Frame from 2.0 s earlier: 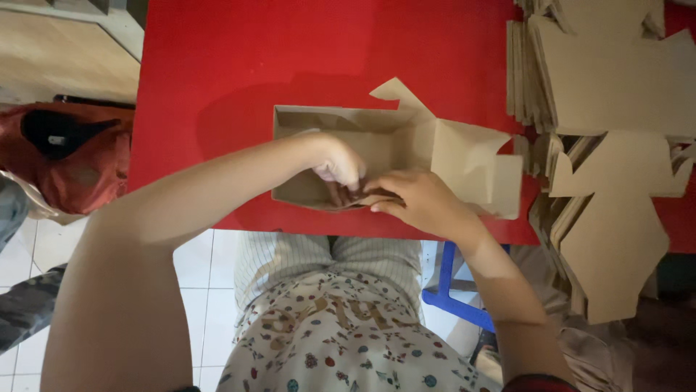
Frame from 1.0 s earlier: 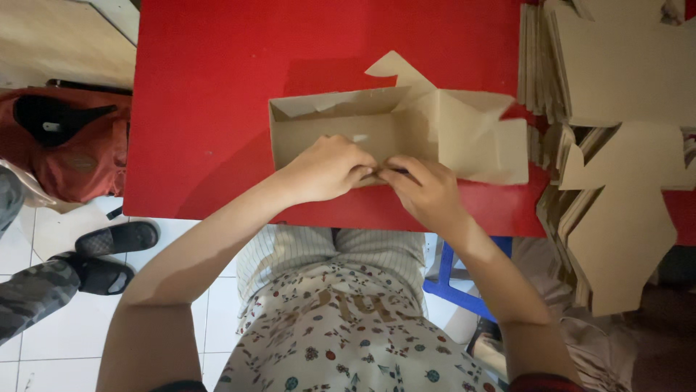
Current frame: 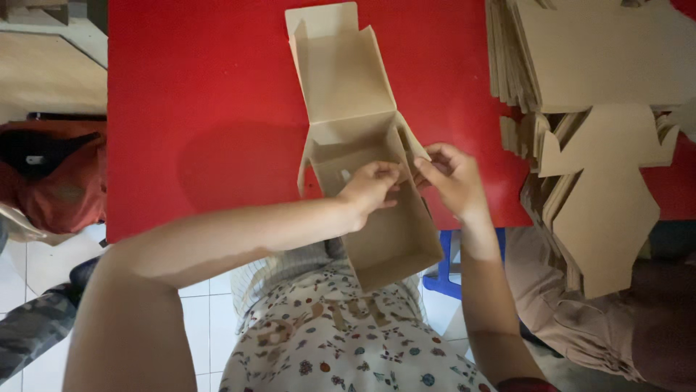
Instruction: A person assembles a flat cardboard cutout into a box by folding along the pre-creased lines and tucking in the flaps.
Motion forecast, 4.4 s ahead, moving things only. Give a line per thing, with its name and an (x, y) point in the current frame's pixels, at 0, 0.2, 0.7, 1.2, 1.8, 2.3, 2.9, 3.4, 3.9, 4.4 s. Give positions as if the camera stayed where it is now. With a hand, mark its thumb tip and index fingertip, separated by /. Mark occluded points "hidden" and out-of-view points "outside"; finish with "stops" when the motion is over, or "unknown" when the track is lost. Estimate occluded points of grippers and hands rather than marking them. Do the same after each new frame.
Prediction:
brown cardboard box with hinged lid: (361, 152) (358, 152) (369, 154) (365, 156) (369, 137) (387, 131) (386, 115) (384, 131) (385, 133) (378, 139)
left hand: (399, 180)/(398, 175) (400, 178)/(401, 173) (400, 189)/(406, 181) (406, 200)/(412, 183) (420, 219)/(425, 173) (382, 191)/(390, 177) (439, 151)/(447, 143) (438, 158)/(444, 149) (439, 157)/(442, 149) (437, 169)/(443, 161)
right hand: (418, 165)/(421, 161) (410, 171)/(420, 173) (406, 197)/(415, 191) (415, 177)/(420, 175) (423, 158)/(430, 159) (478, 181)/(480, 178) (451, 163)/(456, 161) (444, 172)/(455, 163) (447, 171)/(448, 159) (432, 199)/(432, 193)

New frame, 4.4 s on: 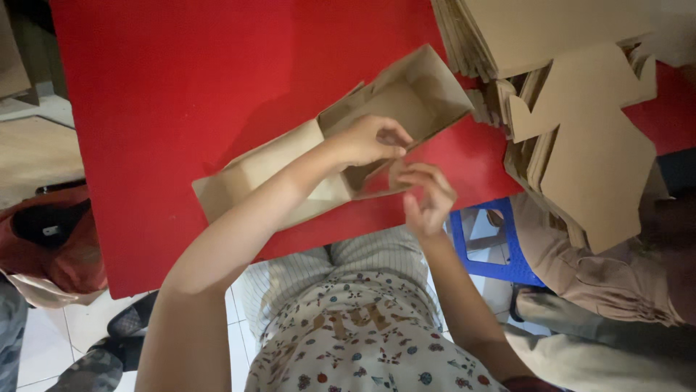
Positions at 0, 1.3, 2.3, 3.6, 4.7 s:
brown cardboard box with hinged lid: (343, 142) (335, 152) (313, 124) (286, 60) (305, 105)
left hand: (406, 157)/(412, 147) (392, 190)/(391, 179) (322, 197)/(328, 193) (218, 15)/outside (268, 198)/(247, 114)
right hand: (401, 190)/(402, 183) (400, 180)/(407, 150) (426, 193)/(426, 164) (352, 55)/outside (336, 131)/(330, 82)

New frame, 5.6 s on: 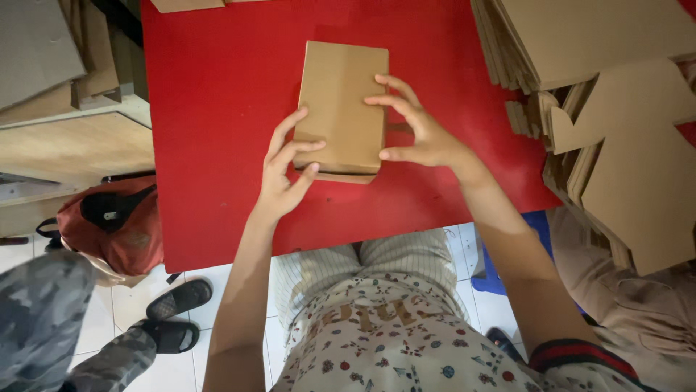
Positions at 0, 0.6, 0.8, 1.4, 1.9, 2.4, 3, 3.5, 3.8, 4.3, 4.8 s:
brown cardboard box with hinged lid: (343, 111) (345, 110) (368, 109) (397, 118) (396, 119) (394, 129) (391, 137) (387, 137) (384, 139) (379, 138) (343, 132)
left hand: (318, 168)/(324, 152) (296, 114)/(293, 99) (321, 115)/(317, 105) (366, 154)/(350, 136) (378, 155)/(356, 132) (403, 165)/(364, 127) (394, 163)/(368, 130) (373, 166)/(348, 133) (365, 170)/(343, 122) (382, 170)/(350, 120) (347, 195)/(331, 143)
right hand: (378, 160)/(368, 108) (378, 126)/(392, 86) (400, 106)/(408, 87) (428, 105)/(429, 92) (437, 100)/(432, 90) (457, 112)/(436, 79) (434, 105)/(420, 85) (416, 112)/(413, 84) (405, 118)/(406, 91) (392, 125)/(403, 92) (400, 129)/(394, 109)

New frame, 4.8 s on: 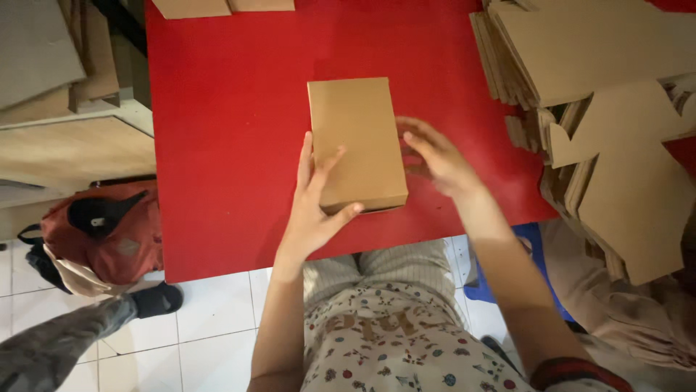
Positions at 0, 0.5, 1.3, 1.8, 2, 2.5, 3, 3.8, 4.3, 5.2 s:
brown cardboard box with hinged lid: (356, 144) (340, 143) (341, 125) (340, 119) (339, 115) (340, 112) (342, 111) (344, 113) (369, 123) (383, 117)
left hand: (359, 206)/(344, 154) (273, 161)/(282, 129) (325, 146)/(275, 114) (300, 130)/(273, 98) (306, 121)/(309, 118) (317, 117)/(305, 102) (306, 118)/(308, 106) (298, 114)/(296, 103) (301, 184)/(293, 157) (342, 150)/(336, 128)
right hand: (407, 141)/(400, 121) (364, 160)/(342, 104) (353, 149)/(352, 108) (360, 150)/(341, 93) (355, 142)/(336, 83) (344, 129)/(348, 79) (349, 111)/(346, 69) (351, 104)/(350, 74) (413, 157)/(393, 142) (418, 121)/(409, 92)

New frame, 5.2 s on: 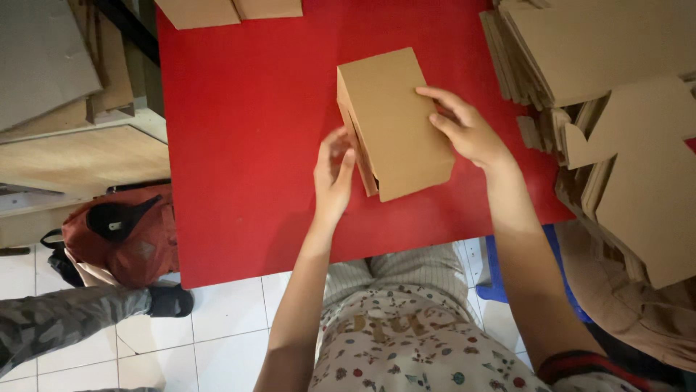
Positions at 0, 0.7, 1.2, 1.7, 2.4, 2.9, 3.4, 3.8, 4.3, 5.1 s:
left hand: (353, 156)/(346, 134) (392, 190)/(388, 155) (384, 188)/(378, 148) (379, 180)/(379, 156) (383, 182)/(384, 157) (379, 181)/(387, 158) (366, 192)/(354, 175) (366, 190)/(360, 176) (371, 199)/(363, 187) (380, 189)/(378, 152)
right hand: (429, 126)/(419, 97) (414, 179)/(415, 145) (407, 171)/(411, 139) (406, 176)/(413, 145) (412, 184)/(416, 146) (430, 173)/(422, 146) (431, 191)/(452, 151) (429, 183)/(450, 146) (439, 180)/(436, 167) (433, 177)/(422, 141)

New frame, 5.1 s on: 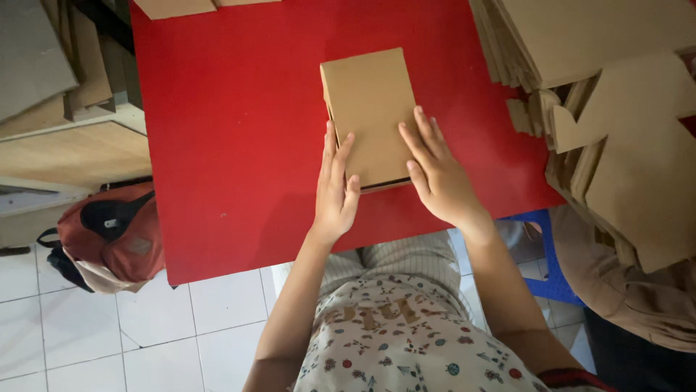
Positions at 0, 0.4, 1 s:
left hand: (357, 179)/(353, 140) (367, 159)/(359, 116) (372, 139)/(371, 94)
right hand: (413, 164)/(400, 128) (391, 135)/(387, 91) (382, 134)/(387, 92)

